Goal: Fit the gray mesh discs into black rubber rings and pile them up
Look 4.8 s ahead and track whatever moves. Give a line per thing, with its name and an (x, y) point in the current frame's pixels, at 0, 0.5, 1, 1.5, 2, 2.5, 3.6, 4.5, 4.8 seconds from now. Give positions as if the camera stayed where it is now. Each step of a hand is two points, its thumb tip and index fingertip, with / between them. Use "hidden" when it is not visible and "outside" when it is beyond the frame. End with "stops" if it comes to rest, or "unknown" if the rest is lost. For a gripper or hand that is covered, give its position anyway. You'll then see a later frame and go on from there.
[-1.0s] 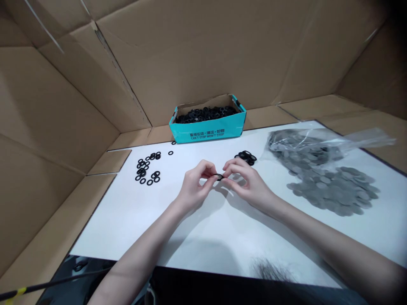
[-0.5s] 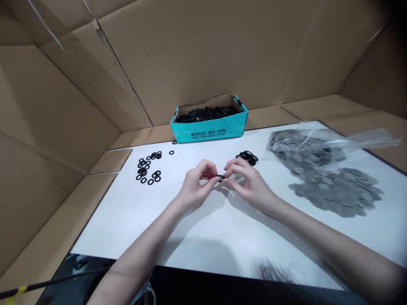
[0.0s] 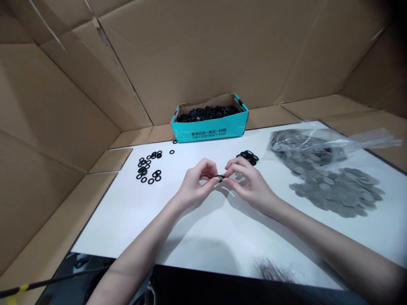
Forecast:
left hand: (222, 179)/(215, 176) (220, 179)/(217, 177) (218, 182)/(219, 178) (218, 181)/(219, 181) (220, 179)/(216, 177) (223, 182)/(216, 179) (219, 184)/(219, 181) (219, 184)/(221, 179) (219, 185)/(221, 183)

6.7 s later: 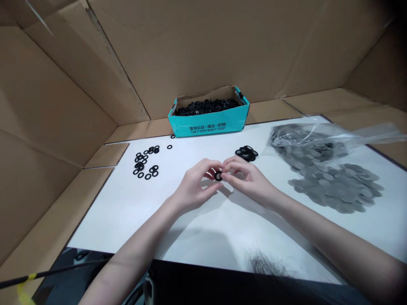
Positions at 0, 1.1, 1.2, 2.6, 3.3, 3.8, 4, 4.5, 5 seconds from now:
black rubber ring with gray mesh: (218, 176) (220, 177) (220, 177) (222, 175) (240, 152) (222, 173) (223, 174) (243, 151) (246, 151)
left hand: (223, 184)/(225, 171) (228, 184)/(224, 172) (228, 185)/(224, 172) (220, 178)/(219, 170) (209, 169)/(212, 161) (226, 180)/(220, 159) (224, 179)/(220, 161) (206, 164)/(206, 153) (206, 165)/(208, 154)
right hand: (221, 174)/(221, 178) (219, 179)/(224, 185) (219, 179)/(224, 185) (219, 178)/(222, 180) (238, 152)/(238, 151) (224, 173)/(217, 172) (224, 174)/(218, 173) (238, 152)/(241, 150) (246, 149)/(247, 145)

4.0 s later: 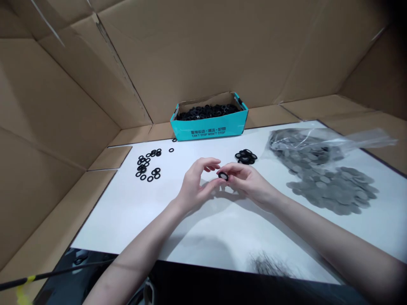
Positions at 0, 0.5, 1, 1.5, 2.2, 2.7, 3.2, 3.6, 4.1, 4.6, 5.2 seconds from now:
black rubber ring with gray mesh: (223, 176) (243, 155) (245, 154) stops
black rubber ring: hidden hidden hidden hidden (158, 163) (168, 158) (189, 161) (205, 168) (215, 174) (215, 175) (218, 177)
gray mesh disc: hidden hidden hidden hidden hidden (301, 165) (305, 159) (240, 164) (220, 171) (225, 175) (220, 178)
left hand: (224, 181)/(220, 164) (207, 167)/(207, 156) (207, 167)/(208, 158) (168, 156)/(168, 152) (161, 167)/(161, 162) (172, 159)/(174, 158) (190, 162)/(191, 158) (207, 170)/(205, 163) (219, 181)/(215, 168) (218, 169)/(214, 172) (220, 175)/(218, 170)
right hand: (224, 176)/(218, 175) (238, 155)/(241, 154) (246, 153)/(247, 149) (243, 152)/(244, 165) (306, 163)/(307, 164) (300, 164)/(301, 164) (308, 160)/(309, 160) (239, 165)/(238, 163) (220, 172)/(218, 165) (225, 178)/(217, 170) (218, 179)/(229, 174)

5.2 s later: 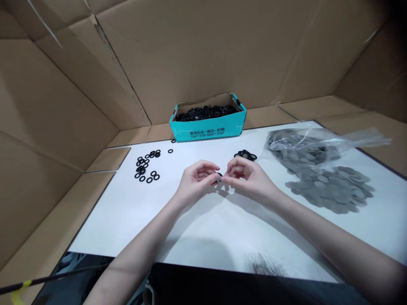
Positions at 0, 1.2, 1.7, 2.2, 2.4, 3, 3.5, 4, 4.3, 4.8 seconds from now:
left hand: (220, 175)/(218, 171) (219, 176)/(220, 167) (220, 177)/(220, 169) (220, 179)/(218, 175) (221, 178)/(217, 176) (221, 181)/(218, 179) (218, 181)/(221, 180) (222, 183)/(221, 181) (222, 185)/(220, 182) (220, 184)/(220, 179)
right hand: (218, 180)/(229, 174) (223, 178)/(222, 182) (222, 178)/(224, 183) (224, 180)/(227, 185) (224, 180)/(227, 186) (223, 181)/(226, 186) (223, 179)/(220, 182) (221, 182)/(225, 186) (222, 182)/(226, 188) (222, 180)/(221, 183)

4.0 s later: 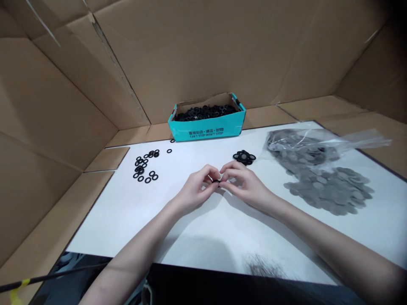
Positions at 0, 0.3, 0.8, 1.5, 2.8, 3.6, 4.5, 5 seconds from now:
left hand: (220, 184)/(219, 181) (220, 186)/(219, 183) (218, 185)/(219, 179) (217, 185)/(219, 182) (216, 183)/(218, 180) (218, 184)/(220, 180) (217, 185)/(220, 181) (223, 187)/(222, 173)

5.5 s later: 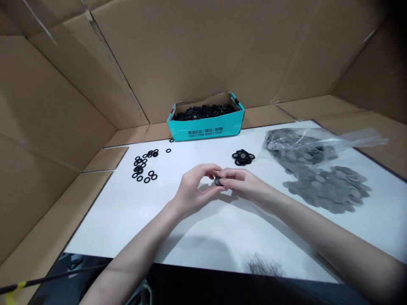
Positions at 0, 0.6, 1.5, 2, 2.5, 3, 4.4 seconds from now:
black rubber ring: (218, 181) (220, 181) (249, 153) (253, 146) (249, 145) stops
gray mesh disc: (218, 181) (220, 181) (249, 153) (253, 146) (249, 145) stops
left hand: (225, 188)/(221, 171) (218, 183)/(228, 175) (192, 163)/(196, 149) (165, 158)/(168, 152) (159, 164)/(160, 160) (160, 166)/(160, 161) (155, 171)/(157, 164)
right hand: (217, 180)/(218, 185) (217, 180)/(214, 182) (252, 156)/(250, 154) (256, 156)/(253, 152) (268, 158)/(264, 158) (266, 163)/(264, 159) (306, 162)/(305, 163)

